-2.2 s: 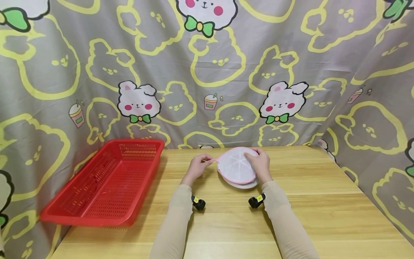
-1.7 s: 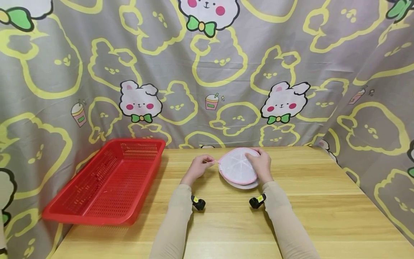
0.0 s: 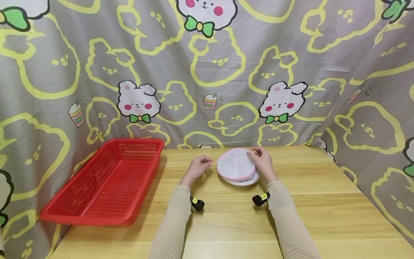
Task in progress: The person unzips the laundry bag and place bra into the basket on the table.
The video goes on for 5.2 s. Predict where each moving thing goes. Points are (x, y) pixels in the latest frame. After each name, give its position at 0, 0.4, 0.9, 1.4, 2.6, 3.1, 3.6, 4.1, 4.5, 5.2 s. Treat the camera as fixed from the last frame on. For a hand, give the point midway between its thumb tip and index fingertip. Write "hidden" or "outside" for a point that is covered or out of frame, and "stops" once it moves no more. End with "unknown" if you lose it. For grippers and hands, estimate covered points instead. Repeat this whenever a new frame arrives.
left hand: (212, 163) (209, 156) (208, 150) (218, 151) (248, 177) (244, 178) (243, 180) (242, 176) (240, 171) (235, 164)
right hand: (251, 151) (256, 149) (264, 151) (265, 159) (258, 171) stops

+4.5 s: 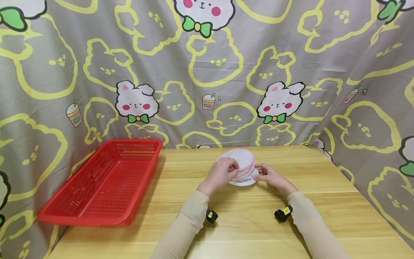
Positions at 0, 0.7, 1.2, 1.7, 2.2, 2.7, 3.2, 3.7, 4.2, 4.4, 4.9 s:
left hand: (239, 171) (234, 164) (223, 156) (213, 149) (204, 146) (195, 147) (191, 151) (188, 156) (188, 161) (188, 162) (187, 164)

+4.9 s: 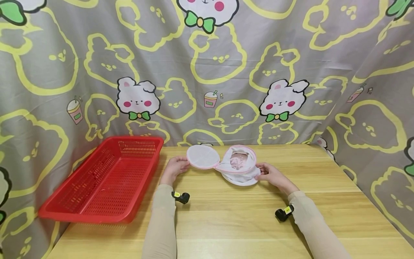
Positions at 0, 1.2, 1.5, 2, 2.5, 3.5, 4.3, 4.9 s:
left hand: (189, 162) (184, 159) (184, 156) (185, 151) (189, 147) (217, 149) (239, 152) (244, 156)

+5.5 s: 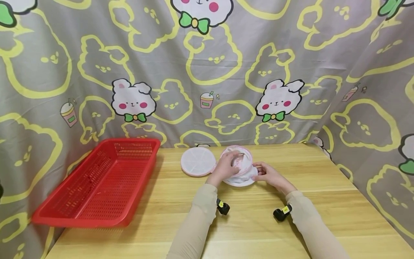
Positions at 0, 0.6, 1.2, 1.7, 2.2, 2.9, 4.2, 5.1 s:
pink satin bra: (237, 162) (237, 163) (238, 164) (238, 162) (237, 159) (237, 157) (237, 157) (228, 153)
left hand: (240, 161) (239, 165) (239, 167) (238, 167) (236, 163) (234, 160) (234, 159) (223, 153)

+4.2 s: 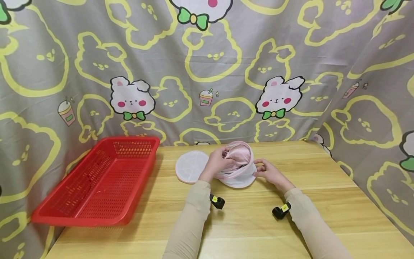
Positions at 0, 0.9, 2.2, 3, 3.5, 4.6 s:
pink satin bra: (237, 155) (228, 151) (217, 148) (209, 144) (206, 141) (201, 136)
left hand: (234, 157) (223, 151) (213, 147) (204, 144) (201, 141) (196, 137)

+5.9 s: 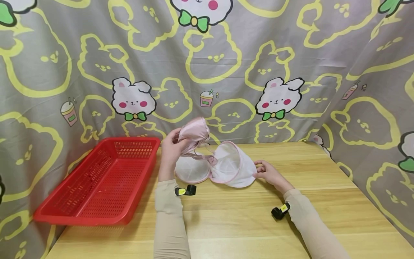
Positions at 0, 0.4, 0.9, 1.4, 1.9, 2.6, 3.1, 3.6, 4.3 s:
pink satin bra: (193, 133) (193, 133) (193, 132) (191, 129) (189, 124) (178, 114) (163, 107) (146, 107) (131, 116)
left hand: (187, 135) (185, 134) (187, 132) (185, 128) (182, 123) (171, 112) (154, 106) (137, 105) (122, 115)

